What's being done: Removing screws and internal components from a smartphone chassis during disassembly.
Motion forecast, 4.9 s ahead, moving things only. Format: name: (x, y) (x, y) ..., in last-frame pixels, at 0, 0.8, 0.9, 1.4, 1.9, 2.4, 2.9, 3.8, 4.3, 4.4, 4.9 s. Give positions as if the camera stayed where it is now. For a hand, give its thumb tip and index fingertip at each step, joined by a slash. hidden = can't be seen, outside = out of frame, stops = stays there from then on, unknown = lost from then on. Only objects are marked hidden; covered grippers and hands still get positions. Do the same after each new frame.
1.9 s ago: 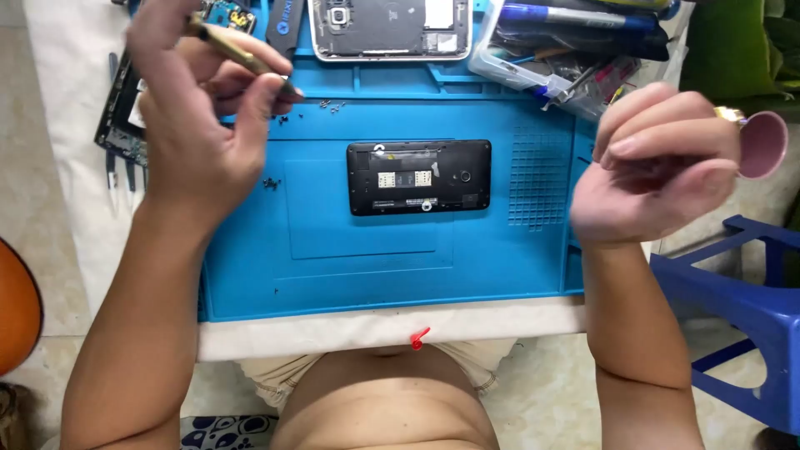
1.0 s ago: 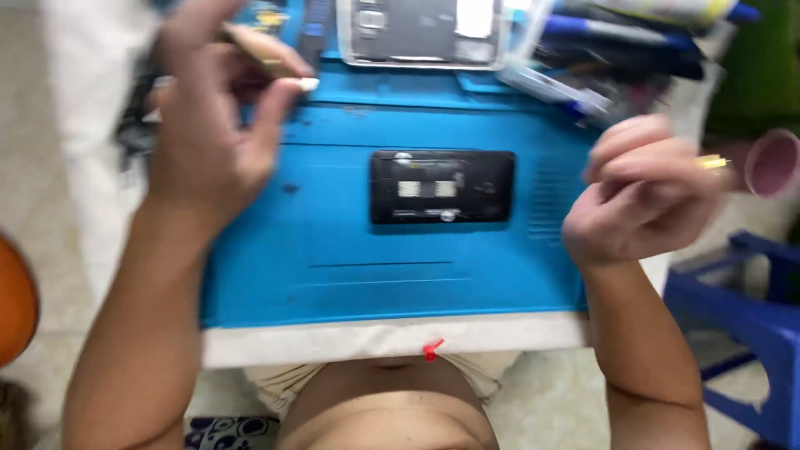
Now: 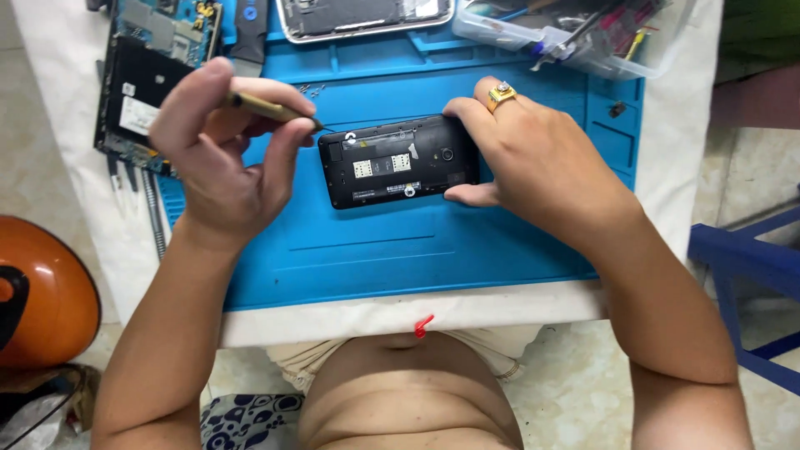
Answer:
gold precision screwdriver: (272, 111) (342, 151) (348, 150) hidden hidden hidden hidden hidden hidden hidden (393, 129)
black smartphone with exposed SIM slots: (399, 161) (372, 161) (371, 159) (363, 159) (363, 161) (360, 162) (358, 165) (357, 168) (362, 157) (362, 158) (365, 165)
left hand: (302, 121)/(225, 80) (352, 164)/(335, 121) (365, 167)/(352, 125) (428, 166)/(416, 141) (427, 157)/(453, 121) (448, 169)/(476, 131) (442, 176)/(478, 151) (438, 165)/(466, 137) (439, 156)/(443, 125) (435, 159)/(429, 121) (395, 149)/(395, 96)
right hand: (455, 199)/(462, 118) (428, 188)/(408, 99) (427, 188)/(408, 102) (434, 185)/(409, 107) (423, 190)/(405, 112) (420, 190)/(408, 119) (415, 188)/(413, 124) (426, 189)/(404, 114) (426, 183)/(402, 116) (424, 188)/(405, 113) (429, 189)/(412, 111)

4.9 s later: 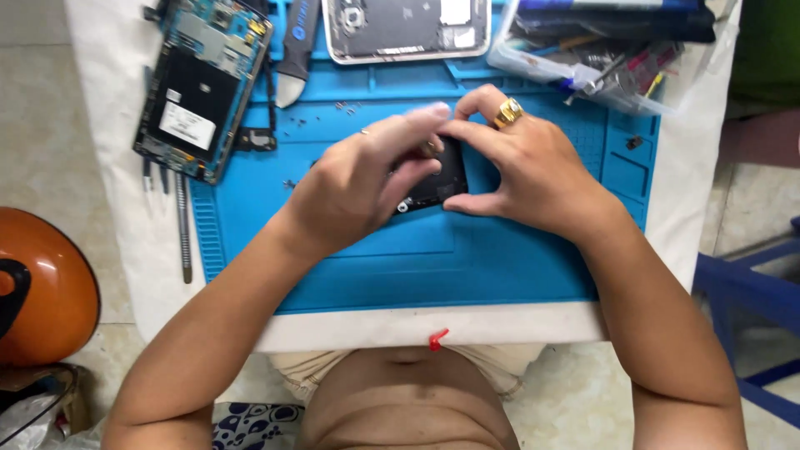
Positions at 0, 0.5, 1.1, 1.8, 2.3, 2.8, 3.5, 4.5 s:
gold precision screwdriver: (430, 148) (454, 163) (449, 163) (451, 165) (451, 167) (450, 162) (429, 140) hidden
black smartphone with exposed SIM slots: (390, 179) (388, 177) (388, 177) (388, 177) (388, 177) (387, 177) (372, 197) (377, 200)
left hand: (428, 165)/(436, 117) (450, 180)/(456, 147) (450, 176)/(456, 141) (451, 177)/(458, 144) (451, 177)/(461, 145) (447, 175)/(459, 141) (432, 154)/(430, 118) (442, 152)/(461, 122)

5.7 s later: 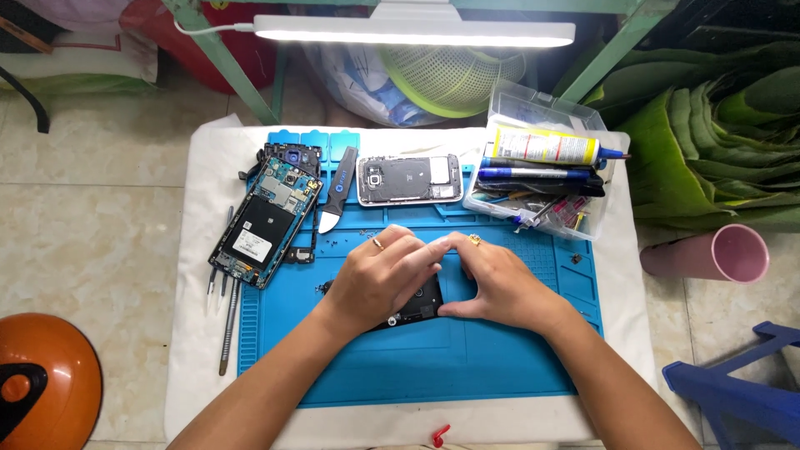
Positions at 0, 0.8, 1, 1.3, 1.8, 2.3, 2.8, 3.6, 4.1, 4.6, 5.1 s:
gold precision screwdriver: hidden (423, 250) (385, 213) (318, 192) (322, 200) (437, 289) hidden hidden (337, 195) (324, 197) (350, 213)
left hand: (435, 264)/(447, 242) (434, 256)/(432, 224) (401, 237)/(377, 186) (335, 209)/(321, 199) (343, 209)/(330, 196) (438, 296)/(443, 273) (437, 294)/(444, 277) (435, 297)/(441, 276) (347, 210)/(332, 204) (342, 207)/(319, 197) (352, 47)/(357, 45)
right hand: (439, 316)/(442, 255) (438, 314)/(434, 248) (443, 318)/(435, 253) (442, 321)/(430, 256) (441, 320)/(431, 256) (441, 319)/(431, 263) (437, 316)/(435, 265) (437, 315)/(435, 266) (423, 318)/(417, 268) (421, 318)/(412, 275) (426, 320)/(417, 276)

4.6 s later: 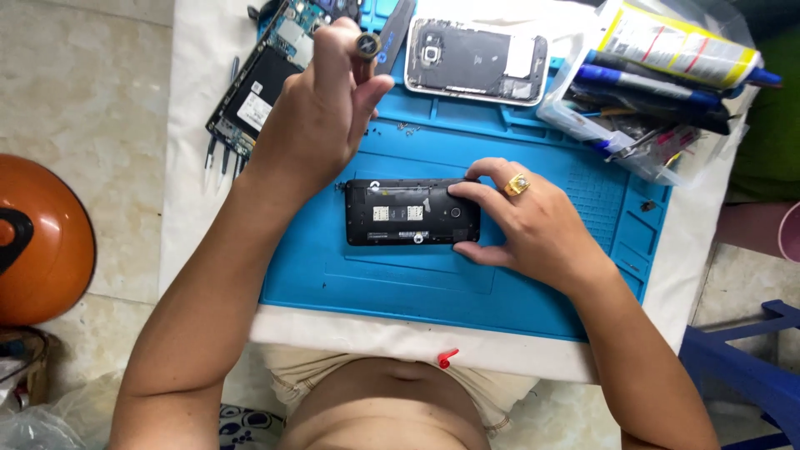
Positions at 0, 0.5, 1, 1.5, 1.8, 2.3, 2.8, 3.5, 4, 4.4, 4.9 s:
gold precision screwdriver: (366, 60) (400, 92) (433, 122) (466, 153) (417, 189) (426, 169) (441, 203) (439, 201) (324, 105) (298, 55) (308, 56)
black smartphone with exposed SIM slots: (412, 212) (416, 214) (420, 216) (424, 219) (422, 218) (461, 196) (467, 273) (501, 252) (494, 244) (478, 223) (477, 203)
left hand: (389, 81)/(359, 58) outside outside (466, 186)/(450, 157) (423, 207)/(408, 193) (443, 182)/(438, 177) (464, 213)/(456, 217) (464, 215)/(447, 231) (318, 79)/(371, 114) (317, 58)/(316, 40) (328, 59)/(318, 44)
right hand: (454, 240)/(456, 189) (460, 244)/(462, 192) (464, 247)/(464, 194) (463, 251)/(458, 184) (460, 250)/(455, 190) (498, 204)/(482, 196) (480, 216)/(475, 244) (506, 188)/(499, 225) (470, 203)/(472, 178) (442, 245)/(444, 183) (443, 230)/(438, 184)

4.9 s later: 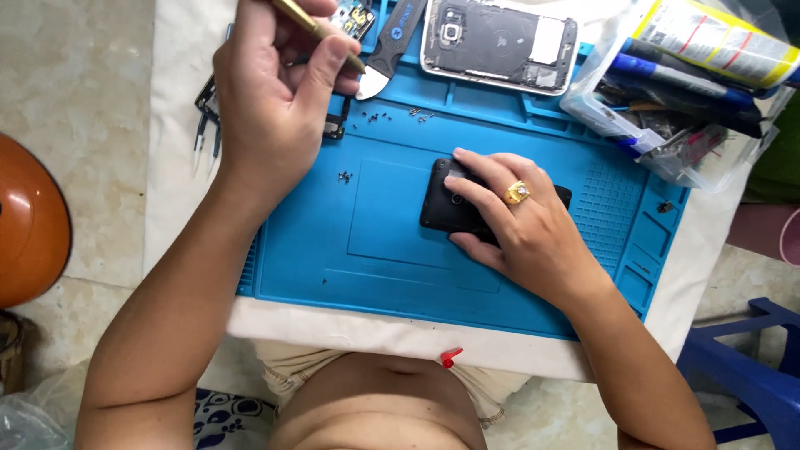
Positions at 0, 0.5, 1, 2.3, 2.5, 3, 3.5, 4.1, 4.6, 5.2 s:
gold precision screwdriver: (318, 32) hidden hidden (448, 275) (441, 277) (386, 245) (366, 174) (337, 66) (323, 41) (338, 54)
black smartphone with exposed SIM slots: (492, 204) (497, 207) (561, 215) (521, 191) (485, 110) (481, 46) (498, 69) stops
silver-framed smartphone chassis: (499, 45) (499, 45) (501, 50) (451, 269) (448, 268) (435, 281) (442, 287) (466, 237) (477, 211) (475, 202)
left hand: (341, 37)/(329, 18) (330, 34)/(338, 55) (478, 90)/(495, 12) (421, 261)/(419, 263) (442, 279)/(427, 252) (418, 238)/(370, 234) (298, 170)/(330, 182) (377, 77)/(370, 55) (336, 46)/(330, 30) (365, 65)/(351, 42)
right hand: (452, 230)/(451, 181) (462, 234)/(467, 175) (518, 237)/(533, 175) (501, 223)/(538, 172) (473, 161)/(514, 85) (471, 94)/(483, 14) (457, 138)/(473, 65) (444, 262)/(446, 184) (451, 240)/(456, 160) (442, 228)/(446, 161)

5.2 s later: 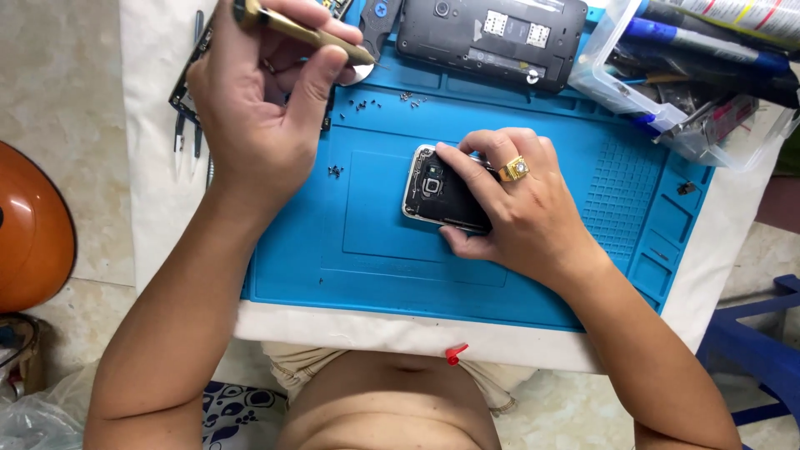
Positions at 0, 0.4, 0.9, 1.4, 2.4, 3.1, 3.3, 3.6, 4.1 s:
gold precision screwdriver: (308, 35) (375, 87) (387, 89) (416, 122) (419, 126) (420, 129) (411, 121) (374, 91) (370, 87)
left hand: (339, 47)/(321, 21) (401, 97)/(400, 74) (416, 107)/(402, 85) (436, 138)/(423, 117) (442, 143)/(430, 121) (442, 144)/(430, 125) (435, 135)/(423, 118) (402, 104)/(388, 85) (394, 98)/(378, 75)
right hand: (443, 219)/(443, 148) (456, 181)/(463, 138) (479, 154)/(489, 133) (466, 161)/(479, 158) (472, 158)/(482, 165) (474, 157)/(482, 165) (444, 188)/(477, 126) (420, 217)/(452, 149) (423, 226)/(455, 158)

